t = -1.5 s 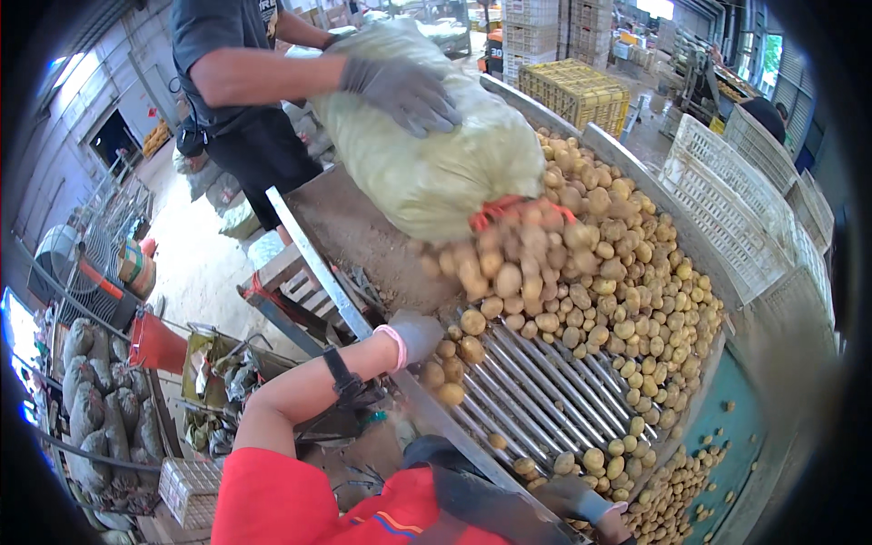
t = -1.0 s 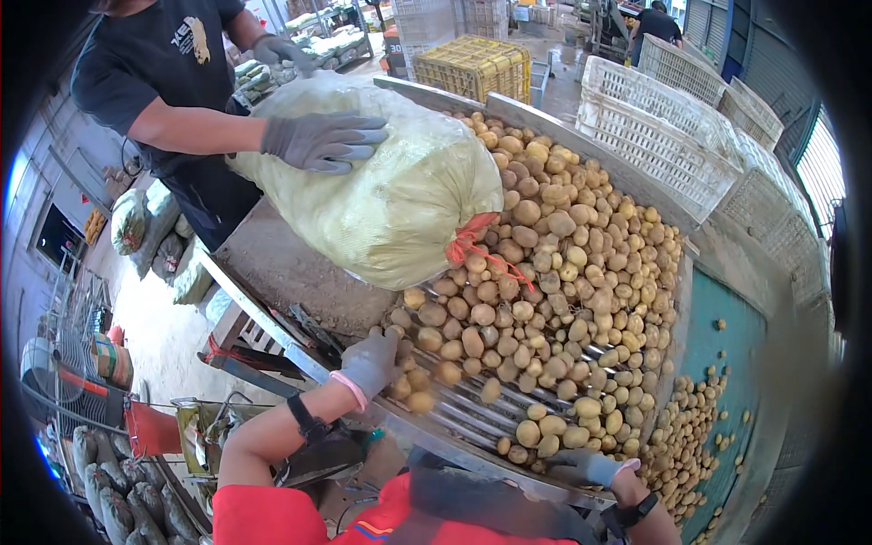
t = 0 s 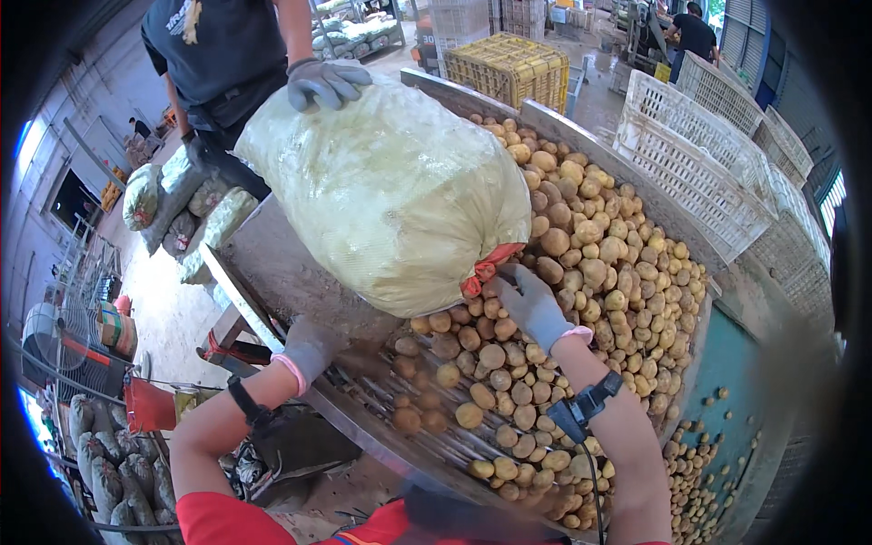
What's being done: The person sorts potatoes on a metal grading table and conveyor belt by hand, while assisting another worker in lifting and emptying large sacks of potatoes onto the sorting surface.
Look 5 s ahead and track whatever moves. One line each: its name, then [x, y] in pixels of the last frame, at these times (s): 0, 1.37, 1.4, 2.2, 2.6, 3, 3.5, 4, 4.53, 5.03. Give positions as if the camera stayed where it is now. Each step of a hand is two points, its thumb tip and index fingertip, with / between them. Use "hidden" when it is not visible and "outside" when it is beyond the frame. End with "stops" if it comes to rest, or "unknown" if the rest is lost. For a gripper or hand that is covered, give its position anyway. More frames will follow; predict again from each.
red tie string: [484, 275] [512, 300] [517, 299] [362, 378] hidden hidden hidden hidden hidden hidden
red and silver packing sheet: hidden hidden hidden hidden [549, 281] [596, 346] [232, 382] [149, 421] [202, 423] [184, 408]
left hand: [330, 346]/[333, 338] [456, 353]/[472, 329] [459, 341]/[474, 317] [322, 437]/[326, 414] [297, 458]/[299, 437] [266, 454]/[272, 435] [265, 430]/[279, 387] [169, 421]/[168, 421] [235, 430]/[228, 426] [202, 388]/[184, 377]
right hand: [495, 282]/[500, 271] [548, 362]/[548, 373] [554, 356]/[551, 370] [502, 314]/[499, 305] [544, 284]/[531, 277] [625, 322]/[633, 300] [297, 423]/[285, 380] [412, 367]/[420, 333] [553, 463]/[562, 441] [458, 433]/[462, 441]

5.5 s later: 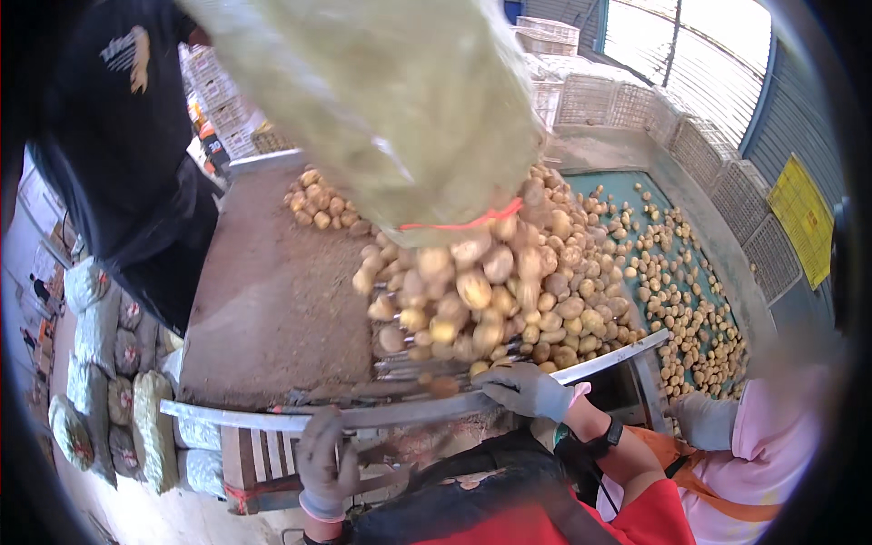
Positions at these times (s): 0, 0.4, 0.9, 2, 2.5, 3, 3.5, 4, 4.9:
pale yellow-green woven sack: [395, 109] [395, 109] [395, 109] [395, 109] [395, 109] [395, 109] [403, 164] [420, 183] [532, 182]
pile of potatoes: [497, 279] [529, 228] [499, 249] [480, 240] [478, 239] [450, 252] [462, 256] [473, 257] [390, 247]
left hand: [345, 448]/[339, 421] [430, 397]/[423, 373] [411, 384]/[399, 363] [507, 318]/[471, 265] [583, 268]/[578, 243] [382, 329]/[317, 323] [330, 235]/[310, 163] [362, 237]/[362, 221] [439, 302]/[414, 283]
right hand: [487, 392]/[478, 383] [517, 339]/[507, 309] [565, 298]/[562, 268] [535, 287]/[530, 255] [584, 242]/[597, 223] [550, 236]/[547, 213] [525, 243]/[526, 221] [499, 245]/[515, 205] [535, 233]/[537, 192]

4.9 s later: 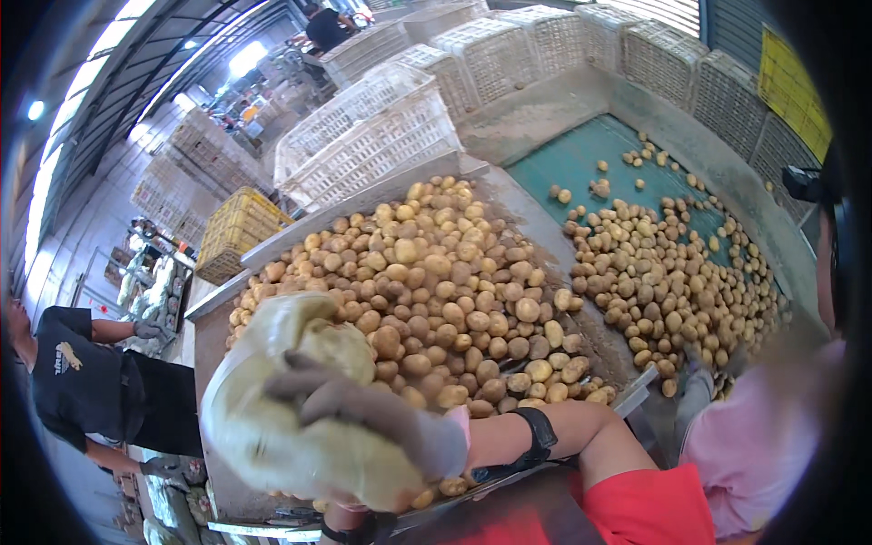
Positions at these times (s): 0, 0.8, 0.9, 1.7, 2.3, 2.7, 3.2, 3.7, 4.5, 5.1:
pale yellow-green woven sack: [293, 402] [570, 315] [562, 321] [299, 544] outside outside hidden hidden hidden hidden
pile of potatoes: [429, 307] [429, 307] [429, 307] [429, 307] [429, 307] [429, 307] [280, 413] [330, 339] [389, 311] [333, 367]
left hand: [338, 462]/[311, 443] [561, 374]/[548, 342] [557, 378]/[543, 342] [345, 518]/[286, 497] outside outside outside [272, 495]/[261, 473] [472, 361]/[434, 327] [258, 433]/[247, 424]
right hand: [318, 478]/[300, 421] [568, 327]/[558, 288] [565, 330]/[554, 290] [325, 489]/[318, 489] [366, 461]/[356, 447] [375, 479]/[378, 475] [329, 470]/[306, 455] [365, 432]/[339, 410] [502, 289]/[498, 261] [468, 269]/[459, 247]

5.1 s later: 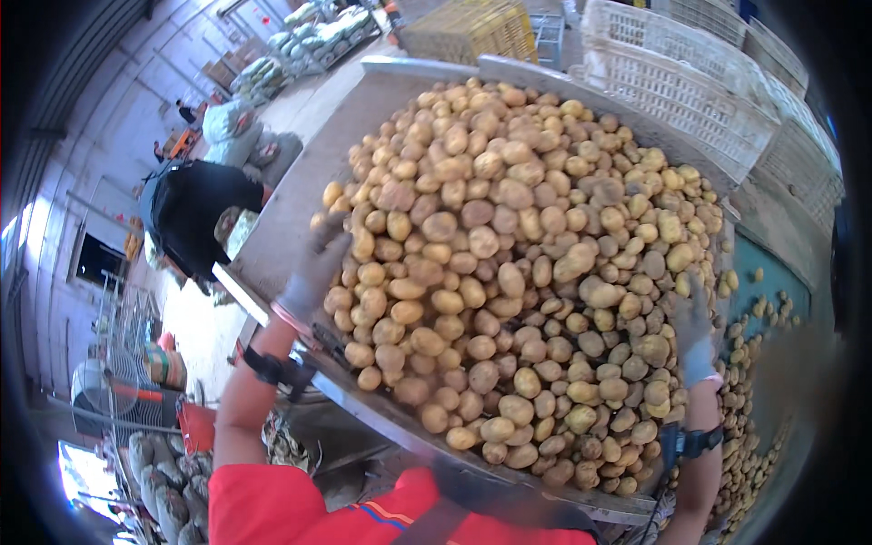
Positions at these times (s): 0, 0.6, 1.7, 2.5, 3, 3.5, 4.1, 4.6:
red tie string: hidden hidden hidden hidden hidden [327, 114] [327, 114] [467, 201]
pile of potatoes: [518, 272] [540, 277] [574, 272] [593, 246] [575, 259] stops
left hand: [351, 239]/[346, 216] [338, 322]/[354, 255] [548, 388]/[539, 293] [711, 369]/[728, 332] [472, 380]/[487, 349] [401, 392]/[417, 361] [386, 363]/[397, 344] [386, 354]/[385, 326]
right hand: [681, 306]/[692, 279] [622, 428]/[644, 405] [592, 422]/[645, 411] [746, 327]/[745, 337] [602, 357]/[599, 335] [551, 388]/[556, 366] [542, 290]/[546, 270] [476, 216]/[468, 221]

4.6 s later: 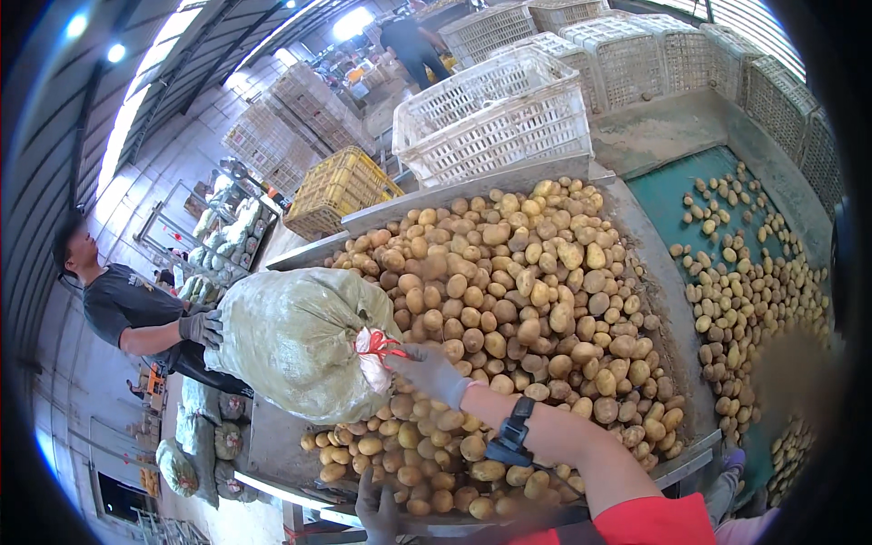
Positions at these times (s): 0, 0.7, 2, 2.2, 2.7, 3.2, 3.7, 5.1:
red tie string: [380, 346] [372, 378] [441, 384] [445, 356] [390, 459] hidden hidden hidden
white crumpled packing sheet: [372, 362] [372, 362] [372, 362] [372, 362] [372, 362] [520, 377] [344, 541] outside
left hand: [388, 488]/[377, 468] [365, 444]/[344, 407] [377, 416]/[370, 391] [402, 394]/[390, 363] [428, 480]/[429, 472] [380, 524]/[362, 507] [407, 542]/[390, 514] outside
right hand: [384, 359]/[384, 363] [412, 424]/[398, 401] [515, 443]/[523, 436] [542, 366]/[548, 363] [483, 426]/[485, 380] [556, 355]/[548, 346] [420, 524]/[400, 514] [482, 486]/[502, 477]

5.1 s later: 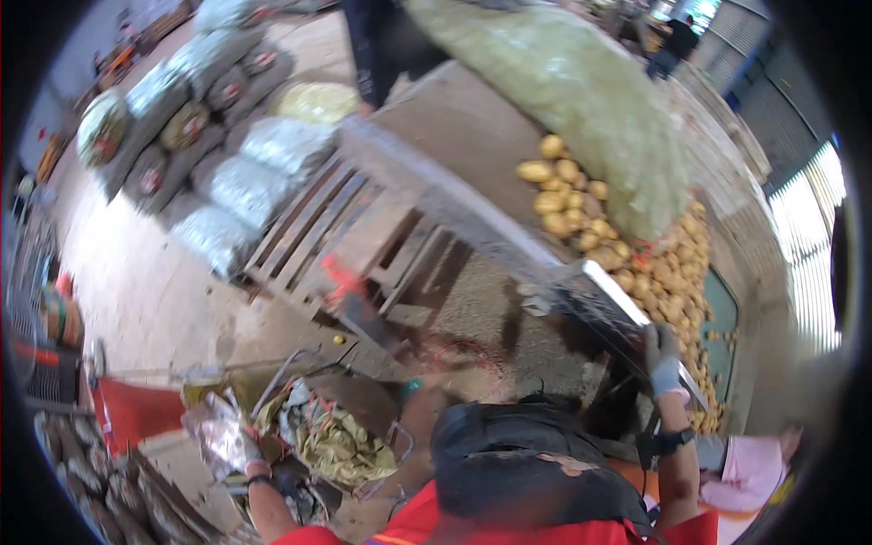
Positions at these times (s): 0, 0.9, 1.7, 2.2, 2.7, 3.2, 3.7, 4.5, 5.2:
pile of potatoes: [647, 266] [647, 254] [635, 250] [641, 246] [639, 251] [633, 241] [598, 261] [628, 251] [655, 240]
left hand: [223, 415]/[204, 402] [618, 305]/[636, 274] [619, 334]/[602, 277] [646, 330]/[641, 274] [679, 319]/[679, 296] [612, 313]/[602, 285] [626, 308]/[625, 289] [567, 293]/[563, 274] [636, 301]/[631, 248]
right hand: [648, 327]/[651, 330] [633, 323]/[623, 310] [663, 264]/[662, 249] [649, 272]/[646, 260] [698, 306]/[704, 305] [632, 255]/[628, 235] [671, 286]/[674, 280] [650, 284]/[660, 260] [697, 258]/[705, 241]

